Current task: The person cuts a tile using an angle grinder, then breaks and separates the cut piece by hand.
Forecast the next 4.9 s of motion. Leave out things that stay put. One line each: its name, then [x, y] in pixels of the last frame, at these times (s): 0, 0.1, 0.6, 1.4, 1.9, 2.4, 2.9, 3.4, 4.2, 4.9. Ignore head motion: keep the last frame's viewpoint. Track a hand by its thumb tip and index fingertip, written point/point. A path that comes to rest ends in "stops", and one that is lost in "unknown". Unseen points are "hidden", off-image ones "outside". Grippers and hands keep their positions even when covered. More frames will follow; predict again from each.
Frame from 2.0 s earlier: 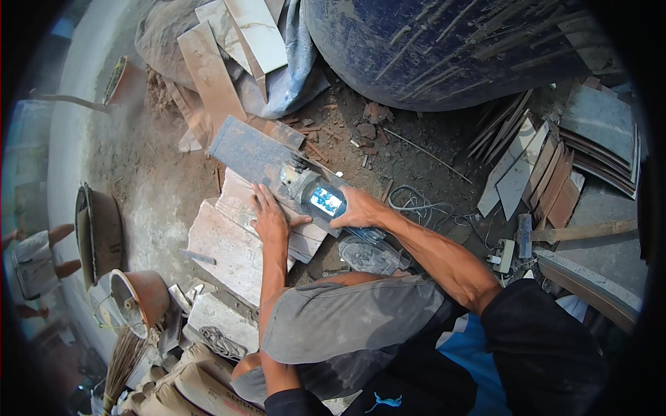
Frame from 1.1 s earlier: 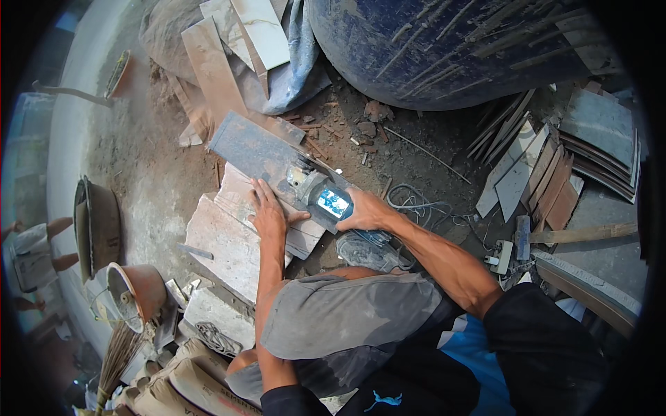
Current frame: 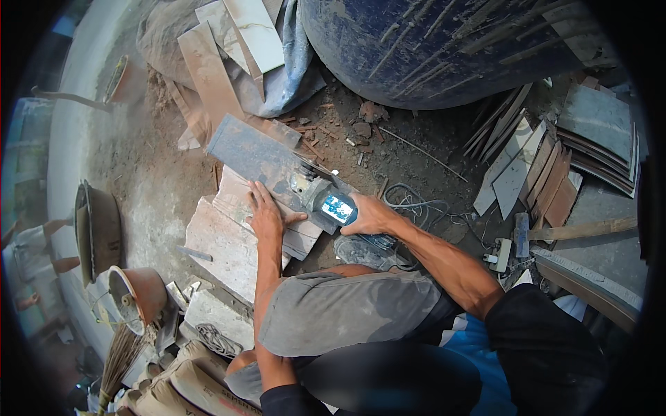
angle grinder: [332, 206] [332, 206] [332, 206] [340, 207] [332, 206] [342, 209] [366, 181] [365, 168] [362, 164] [319, 185]
long grey tile: [267, 164] [267, 164] [268, 165] hidden hidden [270, 166] [284, 167] [273, 188] [275, 208] [284, 218]
right hand: [346, 231]/[352, 202] [346, 232]/[352, 203] [346, 231]/[351, 202] [353, 233]/[358, 206] [347, 232]/[354, 202] [355, 235]/[362, 209] [375, 215]/[377, 185] [374, 205]/[374, 173] [370, 204]/[371, 173] [328, 214]/[330, 185]

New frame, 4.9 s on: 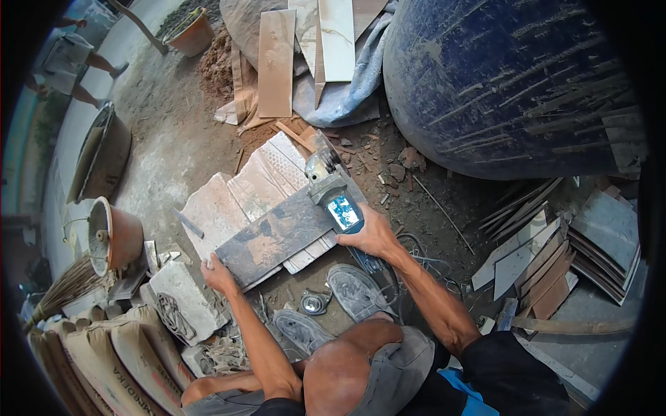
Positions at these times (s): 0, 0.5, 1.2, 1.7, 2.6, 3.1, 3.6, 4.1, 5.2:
angle grinder: [340, 207] [331, 204] [330, 202] [329, 202] [329, 202] [328, 200] [330, 201] hidden [331, 202]
left hand: [210, 251]/[205, 256] [310, 254]/[283, 204] [309, 256]/[305, 203] unknown

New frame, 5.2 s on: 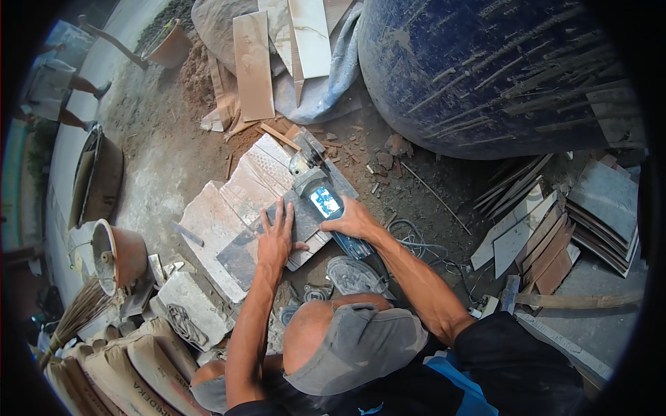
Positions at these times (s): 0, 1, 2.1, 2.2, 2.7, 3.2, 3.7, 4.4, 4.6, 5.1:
angle grinder: [322, 198] [326, 204] [330, 209] [330, 210] [332, 212] [334, 216] [336, 216] [338, 218] [340, 220] [342, 223]
right hand: [324, 228]/[337, 204] [328, 233]/[341, 209] [334, 238]/[344, 216] [334, 238]/[345, 216] [336, 241]/[347, 219] [338, 244]/[350, 222] [339, 245]/[351, 223] [342, 248]/[353, 225] stops

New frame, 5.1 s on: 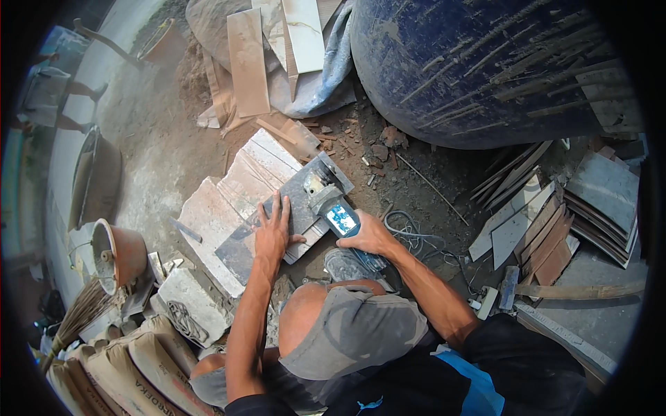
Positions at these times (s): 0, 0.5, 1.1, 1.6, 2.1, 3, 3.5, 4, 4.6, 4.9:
angle grinder: [338, 215] [341, 217] [341, 218] [343, 222] [344, 221] [348, 224] [351, 223] [342, 219] [391, 229] [424, 221]
long grey tile: hidden [292, 214] [293, 213] hidden hidden [294, 216] [281, 220] [270, 234] stops
right hand: [342, 243]/[353, 220] [344, 246]/[355, 223] [346, 247]/[356, 224] [349, 250]/[358, 227] [349, 251]/[359, 229] [351, 254]/[361, 230] [354, 253]/[364, 229] [346, 250]/[355, 221] [393, 258]/[406, 229] [423, 247]/[440, 223]

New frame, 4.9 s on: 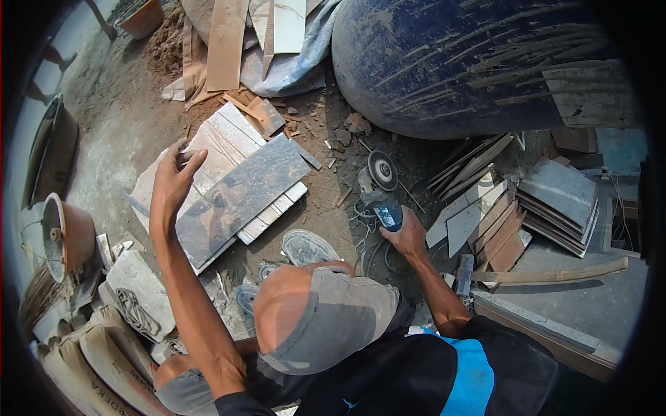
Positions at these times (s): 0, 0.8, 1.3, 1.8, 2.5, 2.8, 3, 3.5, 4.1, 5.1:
angle grinder: [383, 206] [376, 198] [380, 195] [357, 173] stops
long grey tile: [242, 198] [243, 195] [242, 194] [227, 211] [211, 225] [213, 222] [210, 223] [211, 224] [207, 221] [214, 223]
left hand: [206, 153]/[188, 142] [199, 245]/[185, 222] [222, 256]/[190, 206] [229, 252]/[199, 202] [211, 230]/[196, 173] [210, 232]/[196, 174] [209, 234]/[195, 174] [212, 240]/[197, 178] [215, 250]/[197, 193] [226, 250]/[206, 201]
right hand: [382, 230]/[398, 208] [379, 220]/[394, 199] [382, 220]/[401, 198] [366, 194]/[382, 172] [276, 240]/[255, 205] [282, 239]/[260, 205] [278, 239]/[255, 205] [273, 243]/[255, 208] [266, 252]/[249, 219] [267, 254]/[247, 216]

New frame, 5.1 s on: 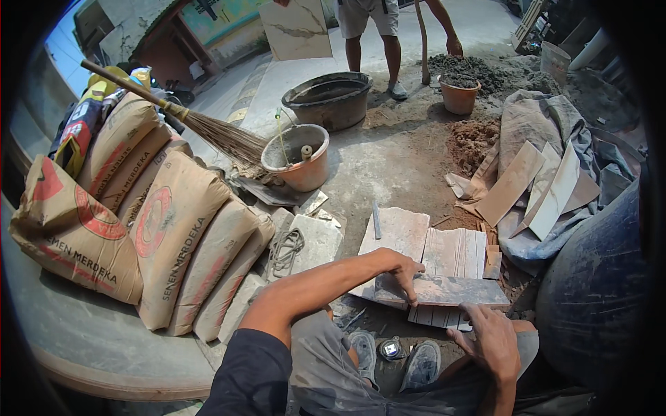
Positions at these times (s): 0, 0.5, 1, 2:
left hand: [410, 308]/[421, 270] [413, 308]/[421, 273] [425, 304]/[424, 285] [443, 311]/[414, 318]
right hand: [454, 334]/[468, 307] [452, 334]/[466, 306] [451, 337]/[466, 312] [547, 328]/[562, 288]

